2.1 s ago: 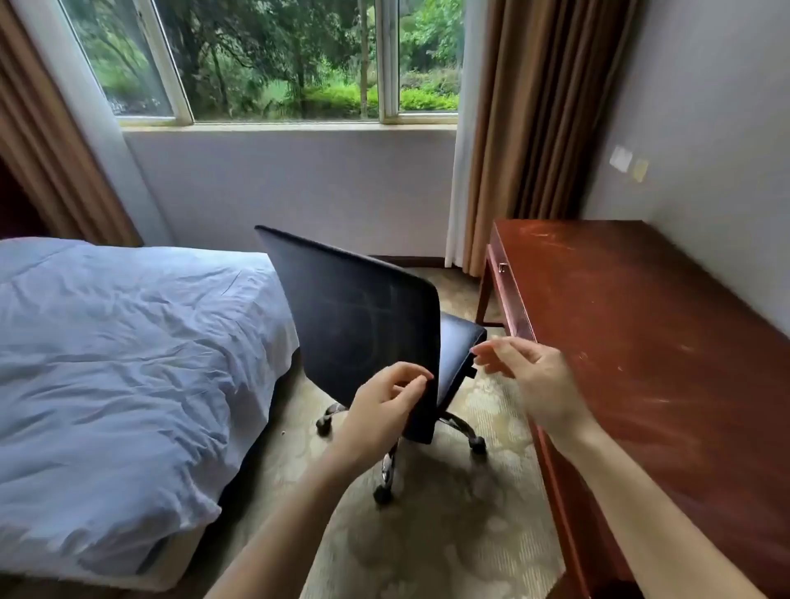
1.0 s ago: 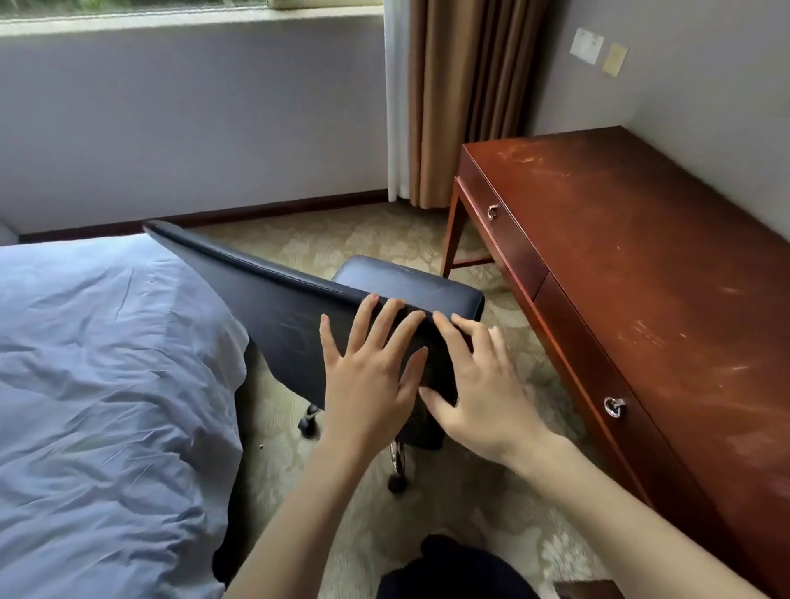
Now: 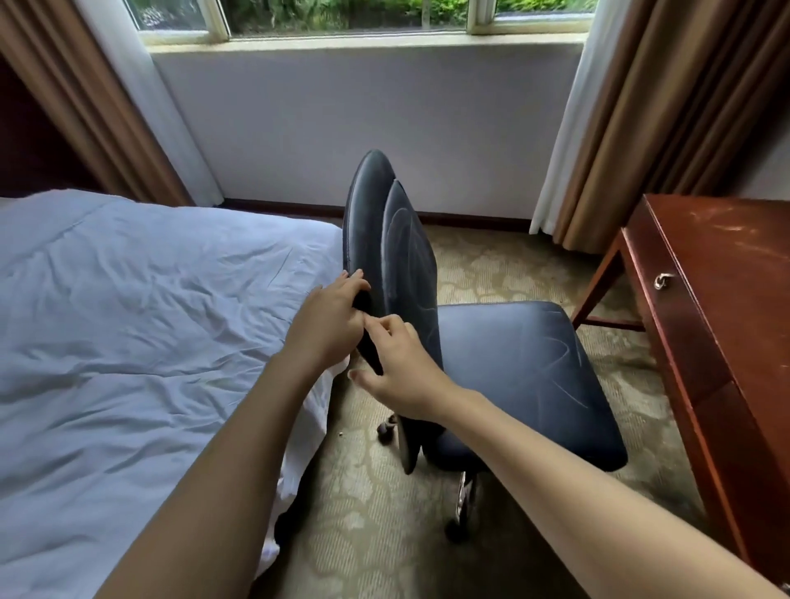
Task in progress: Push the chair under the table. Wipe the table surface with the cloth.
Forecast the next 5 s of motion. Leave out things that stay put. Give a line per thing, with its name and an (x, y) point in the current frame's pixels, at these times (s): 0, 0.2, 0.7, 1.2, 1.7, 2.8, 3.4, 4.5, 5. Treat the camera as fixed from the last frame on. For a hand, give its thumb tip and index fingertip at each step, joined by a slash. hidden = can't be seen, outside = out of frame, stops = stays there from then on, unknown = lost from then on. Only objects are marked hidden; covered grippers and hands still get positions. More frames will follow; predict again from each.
left hand: (354, 305)/(369, 280) (345, 292)/(355, 269) (563, 376)/(565, 359) outside unknown
right hand: (348, 367)/(351, 312) (340, 354)/(349, 298) (570, 403)/(567, 377) outside unknown

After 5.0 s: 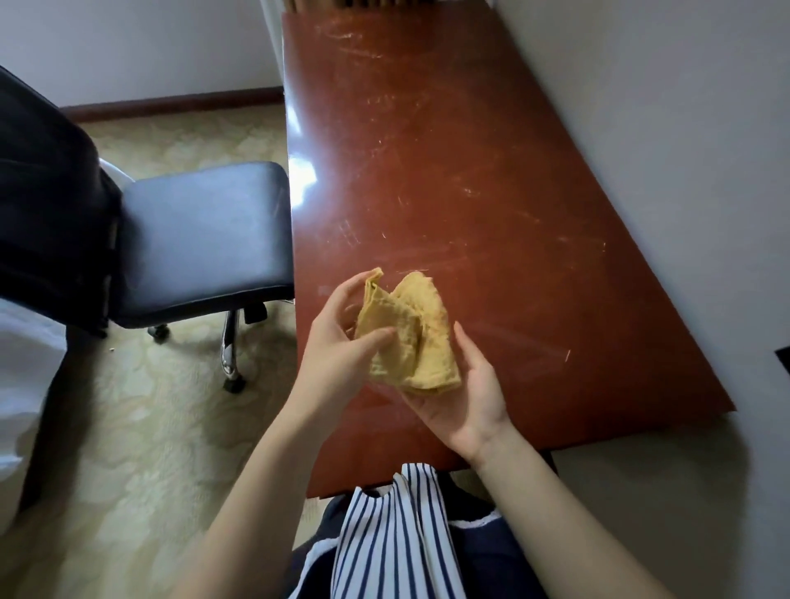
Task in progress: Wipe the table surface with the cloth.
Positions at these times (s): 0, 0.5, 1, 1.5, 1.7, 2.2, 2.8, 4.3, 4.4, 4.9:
yellow cloth: (410, 333) (448, 325) (584, 371) (574, 374) (562, 379) (599, 389) (508, 381) (508, 390) (509, 367) (399, 387)
left hand: (391, 336)/(381, 272) (384, 332)/(368, 289) (451, 360)/(462, 342) (471, 394)/(481, 379) (469, 399)/(479, 386) (446, 396)/(457, 386) (380, 408)/(333, 365) (351, 491)/(291, 402) (351, 492)/(291, 402) (330, 492)/(292, 399)
right hand: (448, 323)/(399, 323) (476, 307)/(459, 288) (556, 384)/(558, 347) (527, 385)/(553, 339) (521, 378)/(537, 353) (569, 395)/(572, 381) (475, 391)/(473, 372) (494, 415)/(477, 394) (490, 386)/(481, 366) (361, 395)/(364, 377)

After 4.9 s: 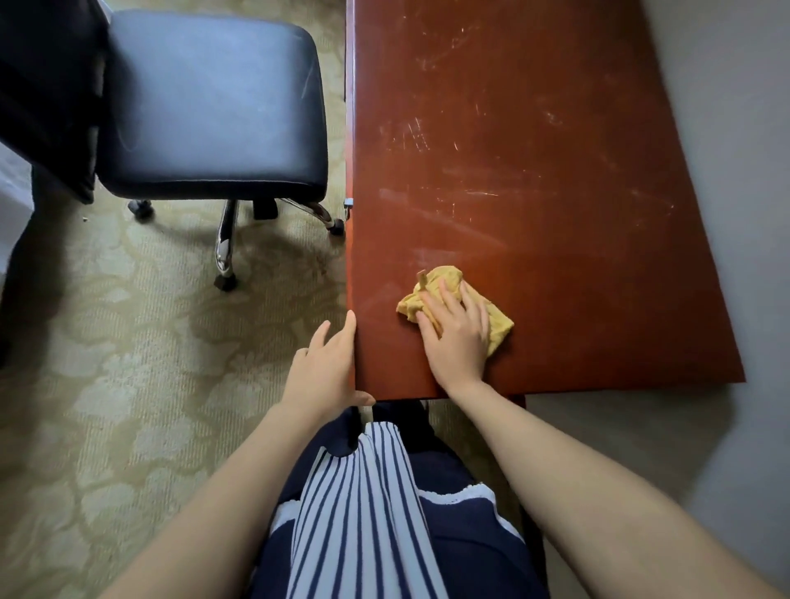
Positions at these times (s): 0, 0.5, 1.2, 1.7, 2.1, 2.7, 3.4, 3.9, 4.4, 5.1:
yellow cloth: (453, 311) (398, 341) (396, 342) (540, 353) (542, 284) (439, 302) (650, 346) (715, 344) (592, 360) (694, 262)
left hand: (377, 397)/(347, 302) (361, 403)/(337, 310) (338, 359)/(306, 315) (407, 368)/(369, 280) (393, 349)/(372, 279) (379, 334)/(370, 277) (512, 322)/(495, 252) (532, 336)/(516, 252) stops
right hand: (418, 312)/(420, 295) (381, 364)/(367, 348) (377, 376)/(360, 357) (513, 368)/(510, 345) (512, 270)/(518, 254) (405, 311)/(404, 286) (620, 347)/(629, 325) (689, 325)/(700, 314) (567, 373)/(557, 345) (672, 239)/(675, 230)

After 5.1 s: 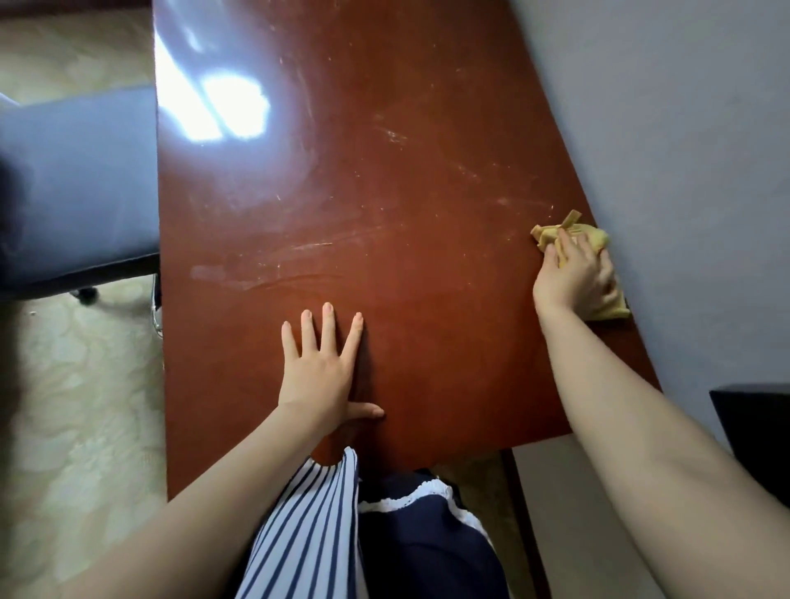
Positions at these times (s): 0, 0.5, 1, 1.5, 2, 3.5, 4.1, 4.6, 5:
yellow cloth: (581, 267) (433, 335) (568, 365) (616, 298) (596, 377) (452, 301) (446, 321) (388, 223) (336, 307)
left hand: (385, 403)/(355, 306) (385, 402)/(353, 306) (386, 404)/(354, 307) (383, 402)/(353, 306) (385, 402)/(354, 306) (382, 396)/(357, 303) (281, 361)/(267, 327) (214, 413)/(174, 383) (174, 411)/(145, 370)
right hand: (549, 245)/(556, 231) (399, 350)/(393, 328) (536, 372)/(537, 346) (588, 280)/(599, 262) (563, 373)/(576, 353) (418, 312)/(418, 285) (422, 342)/(413, 318) (352, 231)/(350, 207) (301, 321)/(298, 292)

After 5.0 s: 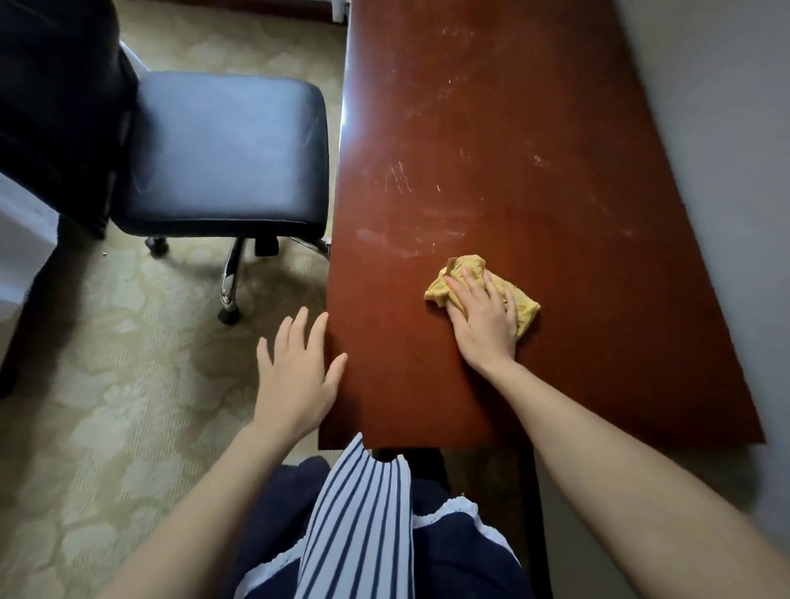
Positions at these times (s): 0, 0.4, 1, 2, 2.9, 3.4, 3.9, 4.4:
yellow cloth: (481, 296) (382, 391) (369, 265) (366, 230) (514, 388) (448, 247) (462, 285) (484, 199)
left hand: (342, 347)/(319, 306) (231, 366)/(226, 326) (254, 293)/(264, 261) (339, 183)/(373, 168) (349, 254)/(390, 187) (354, 232)/(385, 157) (351, 234)/(375, 154) (348, 231)/(373, 151)
right hand: (448, 301)/(446, 276) (344, 397)/(353, 368) (337, 263)/(346, 240) (344, 220)/(366, 203) (504, 357)/(534, 356) (420, 233)/(431, 217) (438, 288)/(447, 266) (463, 179)/(476, 172)

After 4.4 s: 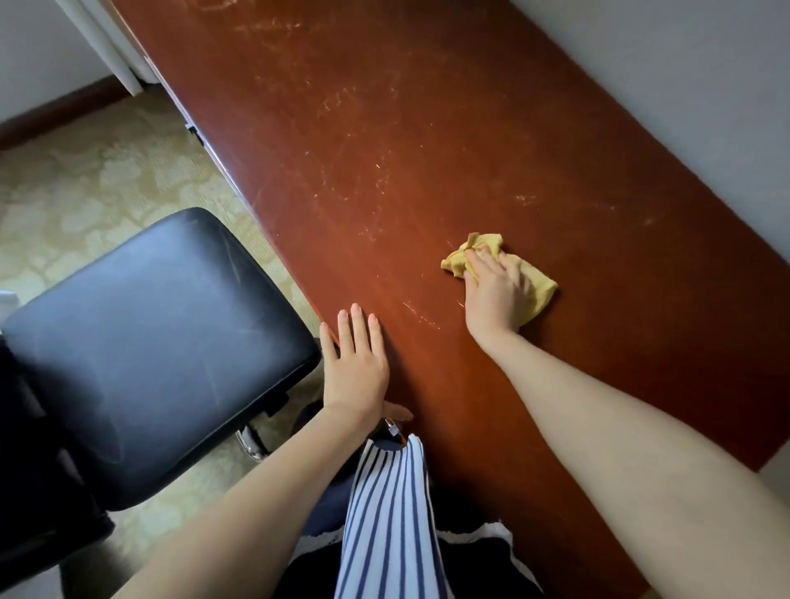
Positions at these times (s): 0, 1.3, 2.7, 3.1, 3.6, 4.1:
yellow cloth: (500, 277) (553, 289) (716, 369) (733, 288) (619, 257) (717, 351)
left hand: (406, 411)/(365, 310) (405, 409)/(364, 309) (553, 288)/(541, 250) (559, 271)/(554, 232) (553, 259)/(549, 224) (553, 262)/(548, 225)
right hand: (466, 270)/(468, 249) (517, 279)/(524, 256) (685, 354)/(692, 339) (709, 265)/(733, 245) (586, 253)/(587, 227) (686, 360)/(675, 326)

